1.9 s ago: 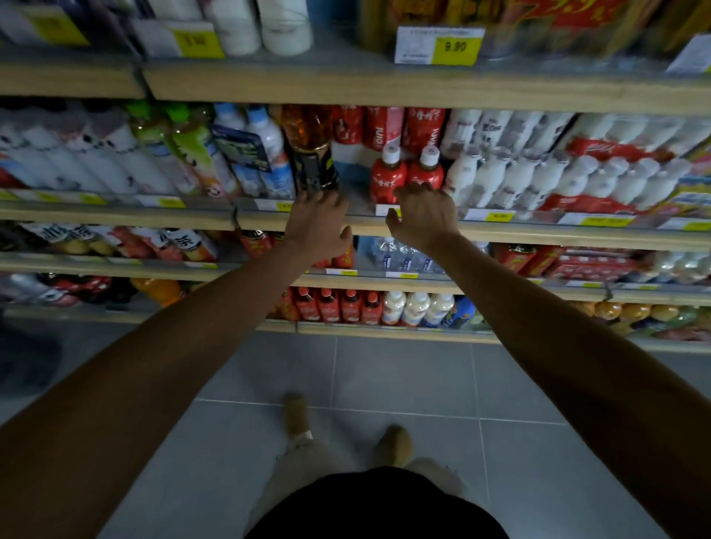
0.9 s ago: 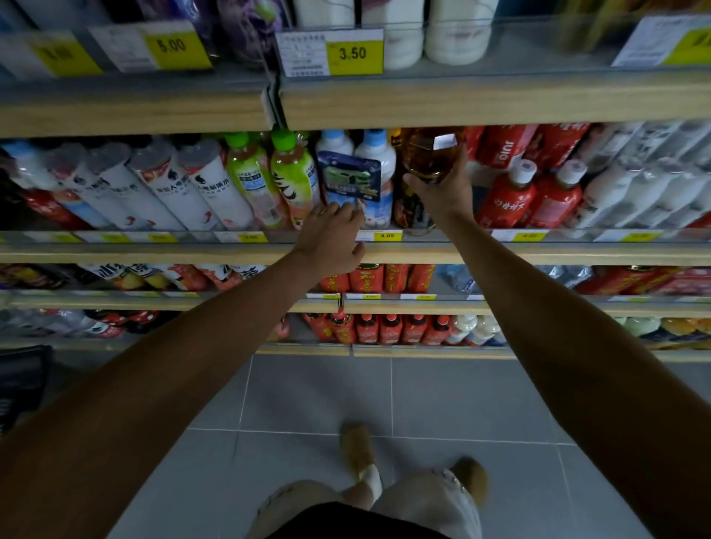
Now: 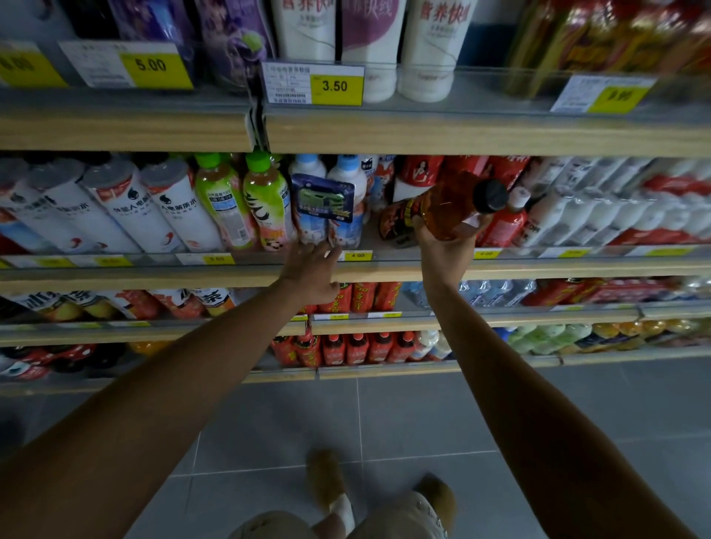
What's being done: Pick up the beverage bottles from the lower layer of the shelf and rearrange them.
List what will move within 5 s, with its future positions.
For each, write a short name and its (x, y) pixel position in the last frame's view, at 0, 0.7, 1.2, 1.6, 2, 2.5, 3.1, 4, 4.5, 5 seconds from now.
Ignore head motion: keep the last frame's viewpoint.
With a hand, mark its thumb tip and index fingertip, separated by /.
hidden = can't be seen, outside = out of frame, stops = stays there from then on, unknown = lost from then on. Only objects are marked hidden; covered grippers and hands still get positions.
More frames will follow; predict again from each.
amber tea bottle with black cap and label: (439, 209) (372, 276) (183, 295) (11, 263) outside outside outside outside outside outside
left hand: (339, 283)/(339, 240) (272, 329)/(263, 291) (85, 349)/(67, 315) outside outside outside outside outside outside outside
right hand: (413, 219)/(459, 212) (351, 287)/(386, 263) (152, 313)/(205, 278) outside/(41, 248) outside outside outside outside outside outside

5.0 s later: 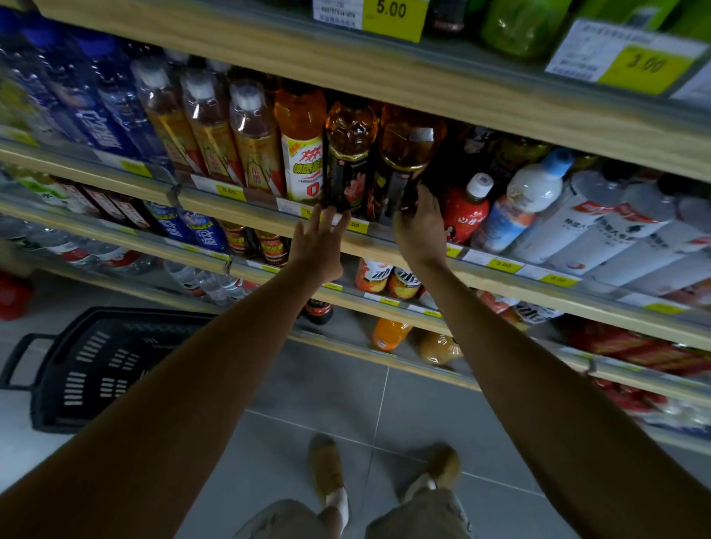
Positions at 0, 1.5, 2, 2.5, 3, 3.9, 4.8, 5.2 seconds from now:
small red juice bottle with white cap: (465, 210) (461, 214) (465, 237) (563, 281) outside outside outside outside
left hand: (333, 260)/(345, 206) (480, 232)/(447, 192) (478, 260)/(450, 217) (578, 309)/(548, 256) outside outside outside outside
right hand: (401, 210)/(416, 182) (475, 307)/(485, 276) (479, 311)/(483, 272) (577, 339)/(582, 306) outside outside outside outside

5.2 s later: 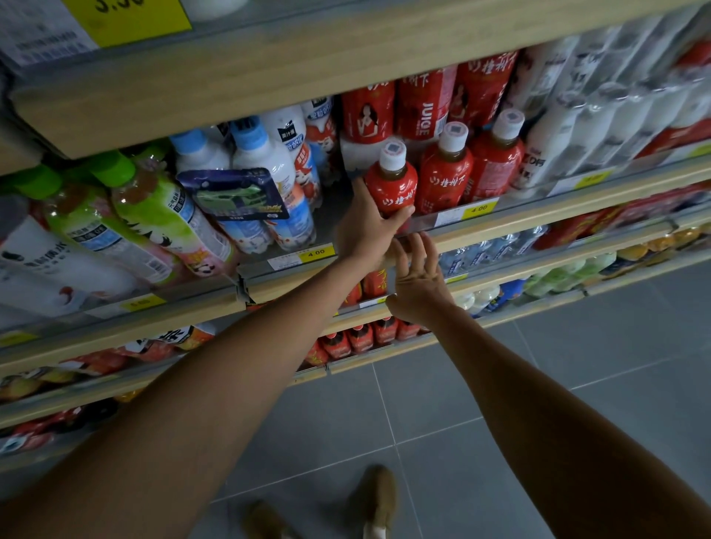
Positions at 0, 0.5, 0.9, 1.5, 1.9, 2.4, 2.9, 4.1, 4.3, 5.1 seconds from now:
white drink bottle with blue cap: outside outside outside outside outside outside outside (206, 284) (278, 233) (340, 169)
left hand: (412, 203)/(367, 174) (383, 227)/(363, 201) (243, 311)/(238, 265) outside outside outside outside (233, 324)/(185, 282) (307, 279)/(257, 236) (369, 206)/(322, 179)
right hand: (393, 296)/(396, 235) (392, 302)/(396, 237) (279, 310)/(277, 277) outside outside outside/(1, 364) outside (346, 316)/(345, 278) (381, 296)/(372, 265) (388, 297)/(369, 260)

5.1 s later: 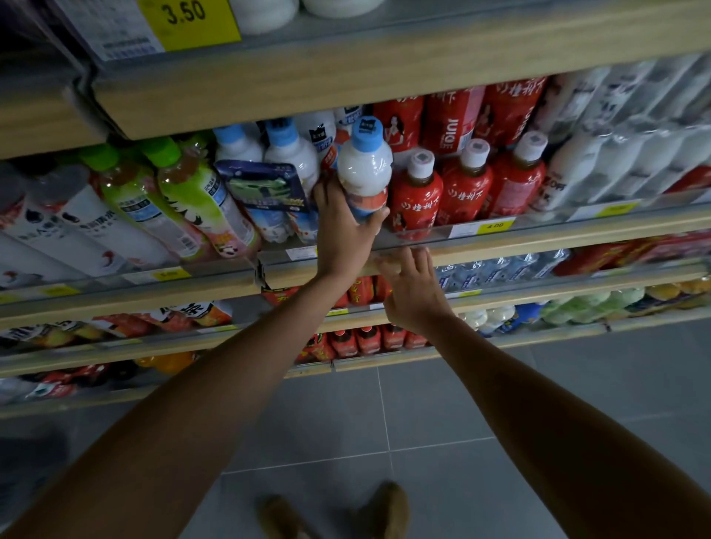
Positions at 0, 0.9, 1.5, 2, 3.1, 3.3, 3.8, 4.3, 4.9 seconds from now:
white drink bottle with blue cap: (363, 172) (365, 172) (347, 170) (356, 203) (356, 203) (356, 203) (356, 203) (356, 203) hidden
left hand: (385, 209)/(345, 179) (376, 204)/(336, 179) (363, 201)/(328, 184) (352, 241)/(332, 225) (324, 406)/(310, 367) (315, 415)/(304, 376) (343, 416)/(334, 380) (502, 399)/(485, 366) (615, 337)/(594, 312)
right hand: (394, 299)/(382, 261) (390, 299)/(379, 259) (389, 297)/(377, 255) (388, 293)/(377, 253) (375, 404)/(375, 370) (364, 417)/(365, 380) (386, 409)/(391, 379) (553, 395)/(549, 365) (651, 343)/(646, 315)

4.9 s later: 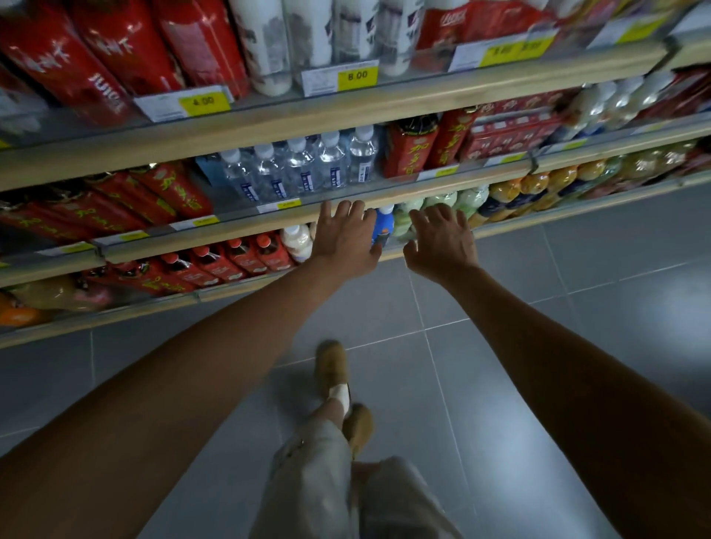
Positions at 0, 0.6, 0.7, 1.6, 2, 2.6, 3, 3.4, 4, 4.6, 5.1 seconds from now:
red herbal tea bottle with red cap: (410, 146) (410, 146) (410, 146) (410, 146) (412, 136) (410, 142) (406, 145) (410, 160) (286, 222) (109, 267) (18, 278)
left hand: (377, 237)/(366, 213) (406, 218)/(395, 188) (402, 220)/(391, 188) (377, 203)/(368, 177) (376, 202)/(368, 173) (376, 201)/(368, 172) (376, 200)/(367, 171) (371, 203)/(370, 175) (247, 242)/(214, 216) (85, 276)/(24, 249) (36, 278)/(3, 250)
right hand: (411, 240)/(416, 212) (439, 211)/(439, 188) (434, 207)/(434, 183) (395, 165)/(438, 136) (386, 155)/(436, 133) (390, 155)/(432, 128) (385, 164)/(424, 131) (390, 181)/(430, 141) (273, 246)/(298, 202) (96, 288)/(128, 243) (1, 293)/(42, 257)

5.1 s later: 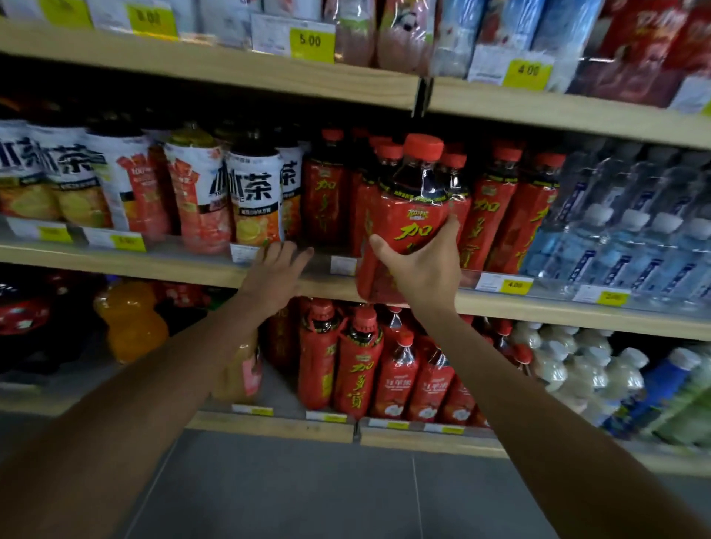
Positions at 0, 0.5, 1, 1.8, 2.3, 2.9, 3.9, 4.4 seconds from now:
red herbal tea bottle with red cap: (405, 222) (347, 196) (332, 188) (318, 185) (321, 200) stops
left hand: (304, 287)/(310, 242) (292, 297)/(287, 255) (304, 291)/(288, 248) (286, 292)/(275, 251) (285, 302)/(272, 259) (287, 288)/(277, 246) (286, 287)/(281, 245) (390, 306)/(383, 264)
right hand: (371, 234)/(429, 217) (309, 214)/(372, 193) (296, 205)/(358, 184) (286, 200)/(342, 180) (289, 210)/(345, 198) (314, 221)/(350, 197) (337, 263)/(350, 240) (460, 304)/(469, 288)

